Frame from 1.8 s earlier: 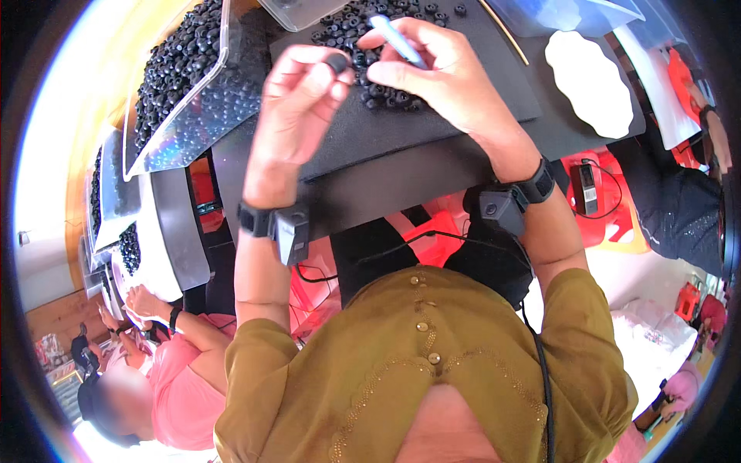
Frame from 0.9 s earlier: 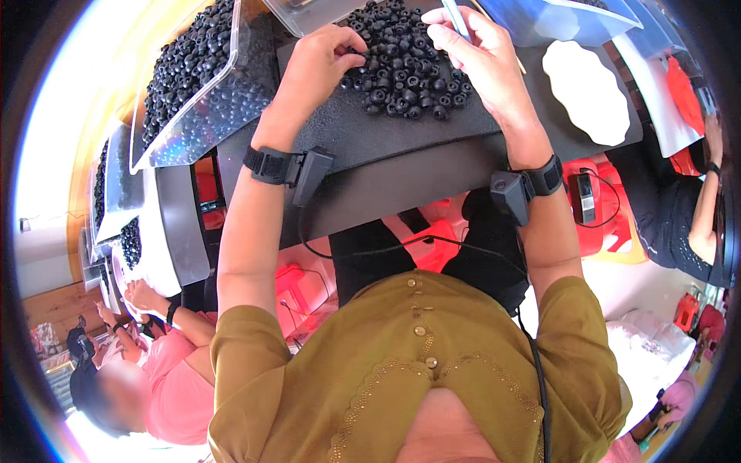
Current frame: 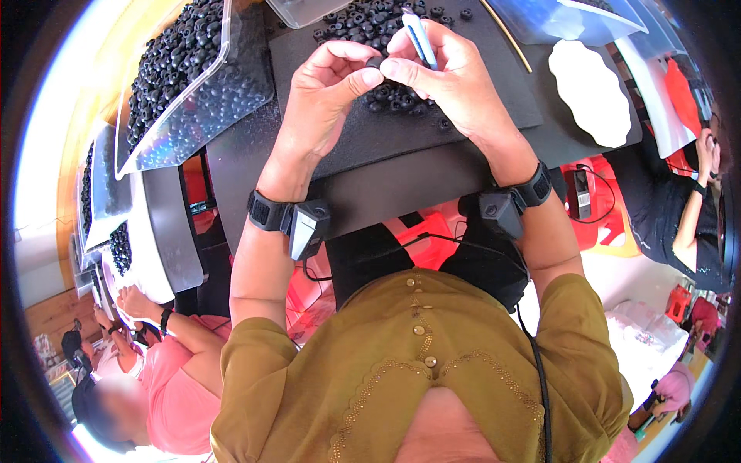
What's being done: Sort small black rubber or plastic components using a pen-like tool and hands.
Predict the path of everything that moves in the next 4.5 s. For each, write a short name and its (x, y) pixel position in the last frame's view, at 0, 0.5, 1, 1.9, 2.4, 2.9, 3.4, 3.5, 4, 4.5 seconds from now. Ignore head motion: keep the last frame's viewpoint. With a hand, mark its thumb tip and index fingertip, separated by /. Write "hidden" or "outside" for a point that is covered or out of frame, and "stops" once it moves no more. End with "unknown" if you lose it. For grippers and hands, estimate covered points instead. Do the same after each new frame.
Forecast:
light blue pen-like tool: (420, 42) (421, 33) (402, 54) (395, 62) (388, 61) (425, 29) (403, 51) (413, 47) (449, 26) (480, 10)
small black rubber cap: (375, 65) (356, 52) (347, 50) (350, 54) (347, 56) (364, 63) (373, 67) (366, 64) hidden hidden
small black rubber cap: (445, 124) (445, 124) (445, 124) (445, 124) (445, 124) (445, 124) (445, 124) (445, 124) (445, 124) (410, 99)
left hand: (374, 75)/(371, 52) (349, 62)/(358, 38) (329, 59)/(343, 33) (332, 65)/(342, 42) (328, 59)/(337, 47) (343, 68)/(358, 55) (353, 70)/(365, 57) (343, 64)/(354, 49) (310, 46)/(316, 26) (436, 124)/(446, 114)
right hand: (387, 67)/(393, 57) (418, 41)/(423, 32) (405, 62)/(401, 51) (400, 71)/(400, 61) (395, 68)/(393, 62) (403, 31)/(396, 39) (384, 78)/(382, 62) (394, 67)/(389, 55) (450, 11)/(447, 8) (457, 16)/(455, 16)

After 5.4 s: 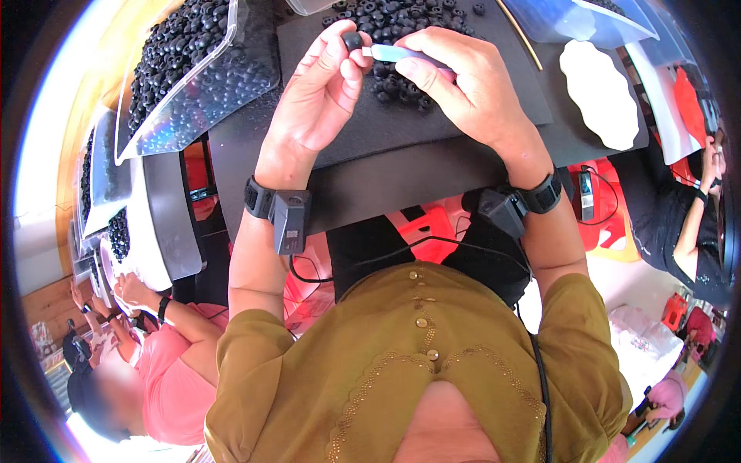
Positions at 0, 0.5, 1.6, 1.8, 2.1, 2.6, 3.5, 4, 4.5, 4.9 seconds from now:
light blue pen-like tool: (404, 56) (402, 56) (427, 28) (432, 23) (405, 41) (484, 20) (493, 9) (476, 18) (430, 47) (409, 54)
small black rubber cap: (352, 42) (359, 46) (361, 56) (370, 56) (326, 30) outside hidden hidden hidden hidden
small black rubber cap: hidden hidden hidden hidden hidden hidden (356, 70) (354, 46) (355, 58) (352, 54)
left hand: (319, 43)/(345, 25) (331, 47)/(352, 31) (334, 56)/(355, 48) (341, 55)/(365, 45) (351, 55)/(376, 44) (220, 14)/(224, 1) (352, 75)/(350, 58) (353, 53)/(362, 23) (335, 63)/(348, 42) (332, 67)/(346, 38)
right hand: (405, 66)/(404, 55) (403, 66)/(404, 55) (457, 1)/(448, 14) (411, 27)/(405, 37) (376, 65)/(383, 51) (451, 25)/(437, 12) (465, 11)/(461, 9) (447, 18)/(449, 18) (407, 59)/(408, 38) (404, 61)/(402, 50)

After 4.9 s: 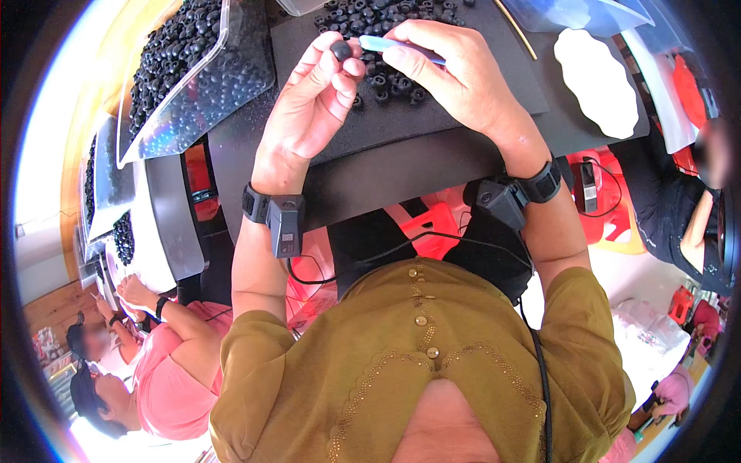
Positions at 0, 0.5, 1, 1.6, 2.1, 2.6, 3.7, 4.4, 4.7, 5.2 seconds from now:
light blue pen-like tool: (396, 47) (384, 57) (382, 56) (390, 45) (398, 36) (433, 13) (444, 11) (400, 54) (416, 52) (406, 38)
small black rubber cap: (340, 51) (338, 51) (339, 51) (357, 62) (356, 60) hidden hidden hidden hidden hidden
small black rubber cap: (357, 102) (357, 102) (357, 102) (357, 102) (357, 102) (357, 102) (350, 59) (374, 66) (383, 69) (349, 49)
left hand: (321, 65)/(334, 36) (316, 57)/(332, 41) (319, 57)/(332, 44) (334, 64)/(349, 55) (334, 60)/(346, 54) (165, 26)/(154, 9) (335, 57)/(350, 44) (360, 59)/(373, 36) (365, 70)/(379, 56) (326, 53)/(340, 40)
right hand: (391, 54)/(389, 45) (383, 67)/(385, 57) (386, 65)/(387, 59) (406, 16)/(395, 26) (371, 66)/(364, 52) (412, 25)/(398, 24) (413, 28)/(407, 19) (388, 73)/(390, 52) (393, 78)/(389, 58) (408, 39)/(404, 35)

